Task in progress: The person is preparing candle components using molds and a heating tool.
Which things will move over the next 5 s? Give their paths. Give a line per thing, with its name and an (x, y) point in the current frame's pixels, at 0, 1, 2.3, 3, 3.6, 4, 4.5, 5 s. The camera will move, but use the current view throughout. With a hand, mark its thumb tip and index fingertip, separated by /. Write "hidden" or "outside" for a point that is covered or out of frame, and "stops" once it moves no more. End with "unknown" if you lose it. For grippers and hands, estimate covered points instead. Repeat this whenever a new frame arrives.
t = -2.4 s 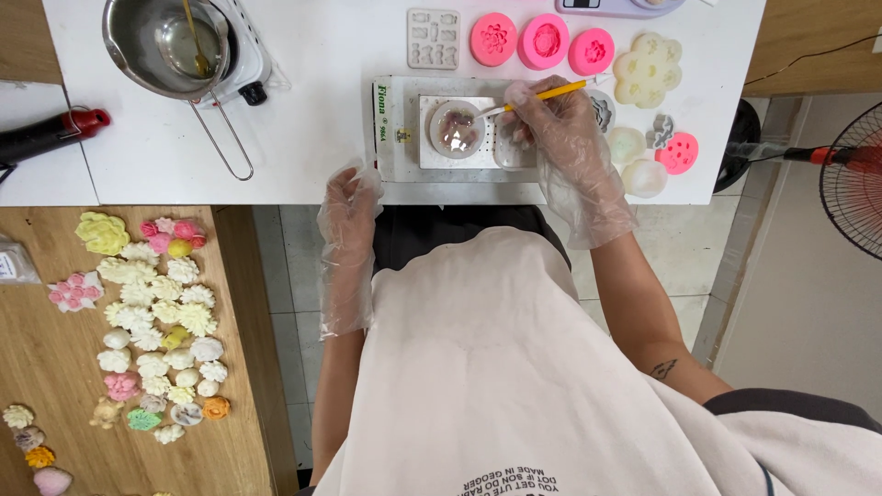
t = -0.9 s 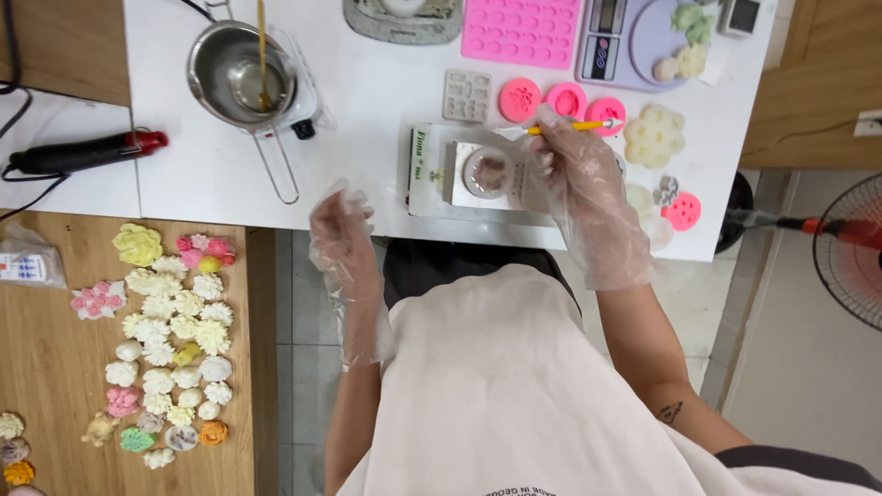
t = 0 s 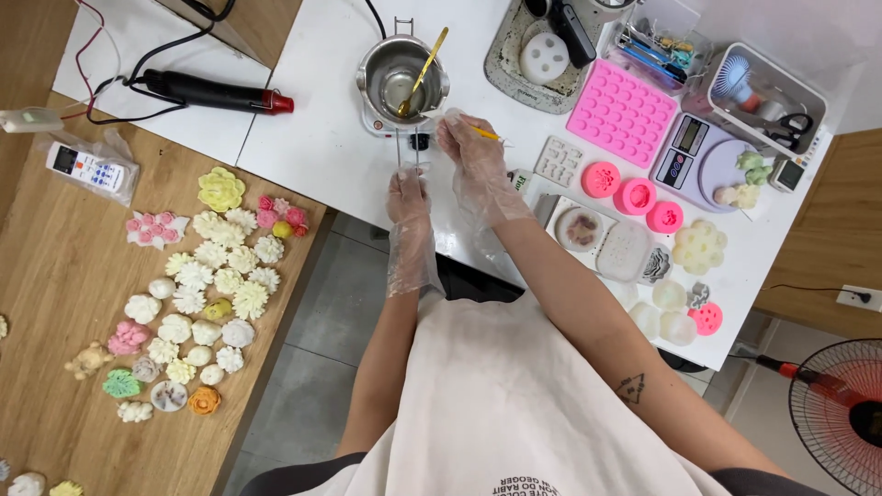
yellow sculpting tool with white tips: (471, 128) (469, 121) (692, 245) (684, 252) (683, 256) stops
left hand: (409, 169)/(419, 173) (404, 162)/(416, 167) (456, 169)/(449, 175) (448, 182)/(436, 187) (445, 185)/(434, 190) (444, 188)/(433, 191) stops
right hand: (453, 117)/(457, 115) (456, 102)/(463, 118) (688, 230)/(685, 240) (677, 235)/(675, 245) (675, 241)/(676, 254) stops

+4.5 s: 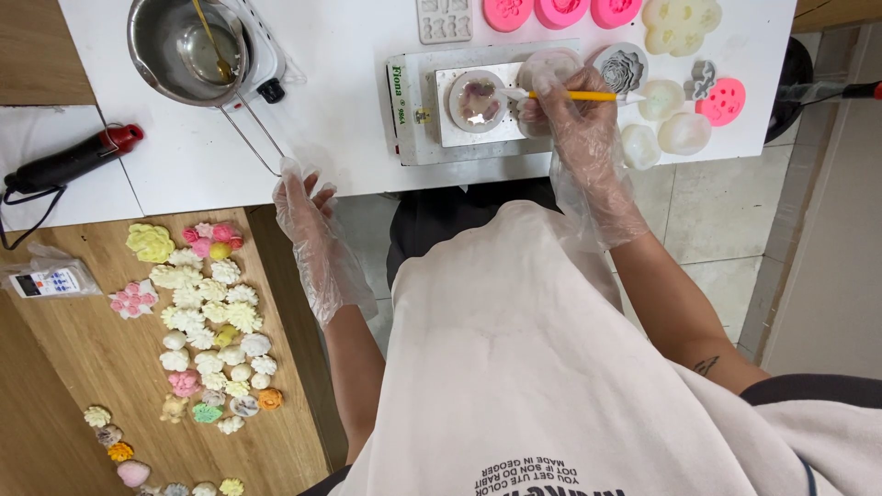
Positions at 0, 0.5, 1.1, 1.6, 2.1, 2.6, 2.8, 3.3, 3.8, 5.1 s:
yellow sculpting tool with white tips: (568, 95) (571, 97) (569, 100) (581, 82) (561, 89) (560, 83) (557, 83) (557, 82) (544, 42) (640, 80)
left hand: (287, 170)/(294, 172) (290, 173)/(298, 173) (289, 174)/(298, 173) (273, 173)/(286, 173) (281, 177)/(291, 176) (288, 176)/(295, 173) (288, 174)/(297, 173) (287, 175)/(295, 170) (265, 177)/(280, 174) (186, 211)/(200, 210)
right hand: (548, 81)/(562, 94) (550, 84)/(563, 97) (547, 88)/(563, 100) (563, 64)/(570, 80) (543, 81)/(555, 92) (539, 73)/(552, 86) (536, 75)/(549, 85) (539, 68)/(548, 74) (523, 14)/(529, 36) (629, 61)/(627, 69)

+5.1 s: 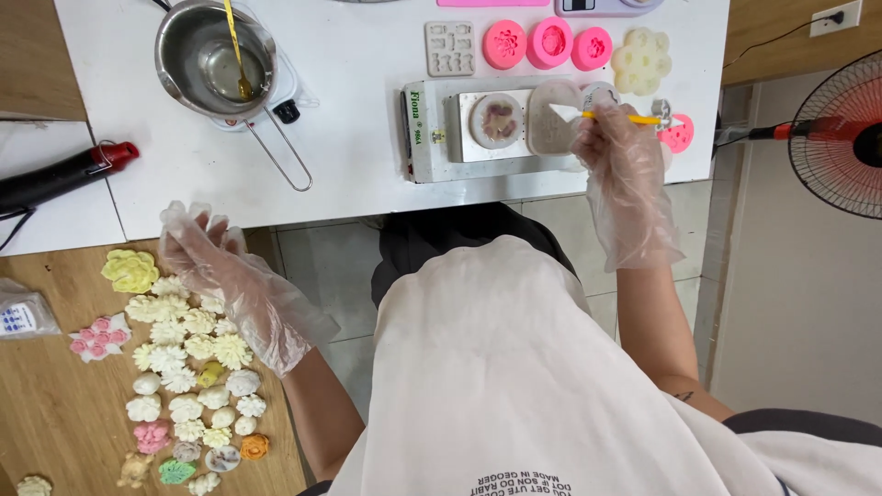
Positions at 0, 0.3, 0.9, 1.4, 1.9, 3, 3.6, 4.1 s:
yellow sculpting tool with white tips: (615, 117) (604, 118) (590, 124) (626, 128) (575, 118) (299, 83) (290, 76) (297, 80)
left hand: (178, 222)/(188, 223) (238, 203)/(237, 202) (444, 165)/(413, 152) (466, 108)/(447, 88) (389, 81)/(363, 61) (259, 148)/(281, 150) stops
right hand: (607, 101)/(603, 108) (592, 102)/(592, 114) (576, 107)/(580, 121) (631, 110)/(611, 124) (589, 100)/(570, 108) (272, 82)/(281, 81) (261, 62)/(286, 79) (269, 62)/(292, 84)

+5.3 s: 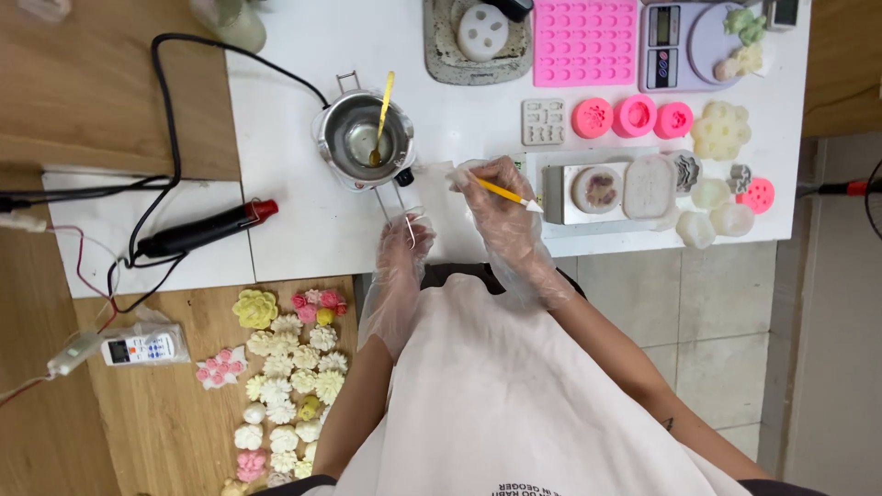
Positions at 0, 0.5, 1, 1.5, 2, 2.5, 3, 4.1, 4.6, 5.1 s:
yellow sculpting tool with white tips: (493, 189) (748, 221) (711, 213) (714, 223) (710, 221) (700, 230) (691, 231) (683, 235) stops
left hand: (404, 217)/(412, 217) (416, 237)/(366, 235) (622, 230)/(614, 152) (609, 230)/(607, 154) (603, 231)/(603, 154) (606, 230)/(607, 151) (604, 230)/(601, 153) stops
right hand: (462, 180)/(474, 180) (731, 202)/(719, 203) (701, 199)/(700, 205) (711, 209)/(704, 215) (702, 205)/(703, 217) (682, 208)/(685, 222) (675, 211)/(678, 223) (665, 215)/(669, 222) stops

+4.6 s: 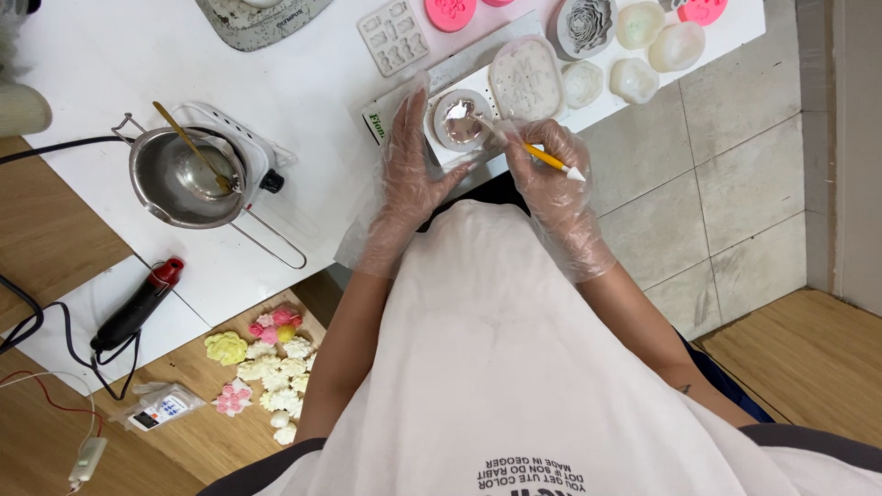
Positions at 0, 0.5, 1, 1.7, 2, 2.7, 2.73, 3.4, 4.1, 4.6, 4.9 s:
yellow sculpting tool with white tips: (533, 150) (533, 153) (532, 154) (556, 137) (547, 141) (567, 100) (565, 101) (574, 109) (573, 107) (572, 99) (571, 91)
left hand: (471, 165)/(419, 91) (474, 165)/(419, 91) (475, 166)/(420, 91) (473, 163)/(417, 90) (470, 165)/(410, 91) (439, 192)/(375, 125) (442, 190)/(379, 121) (475, 160)/(428, 77) (487, 151)/(443, 66) (481, 158)/(441, 74) (481, 159)/(440, 75)
right hand: (506, 139)/(517, 144) (507, 142)/(516, 146) (504, 146)/(516, 149) (539, 120)/(549, 138) (545, 115)/(546, 134) (552, 77)/(559, 93) (549, 81)/(556, 95) (557, 91)/(560, 98) (554, 90)/(557, 102) (552, 85)/(549, 94) (555, 75)/(544, 88)

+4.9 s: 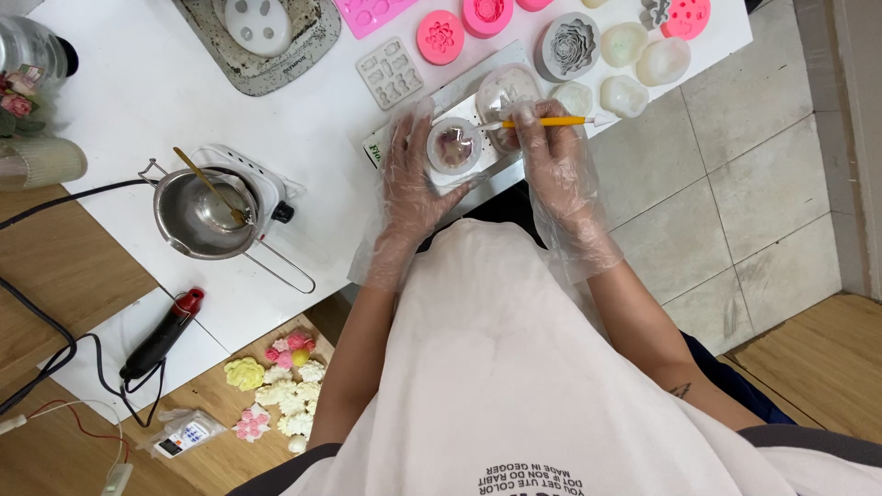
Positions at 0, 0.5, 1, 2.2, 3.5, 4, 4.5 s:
yellow sculpting tool with white tips: (540, 123) (540, 123) (538, 121) (533, 122) (523, 127) stops
right hand: (523, 110)/(516, 122) (522, 111)/(513, 120) (519, 109)/(509, 119) (513, 111)/(507, 121) (501, 116)/(496, 125) stops

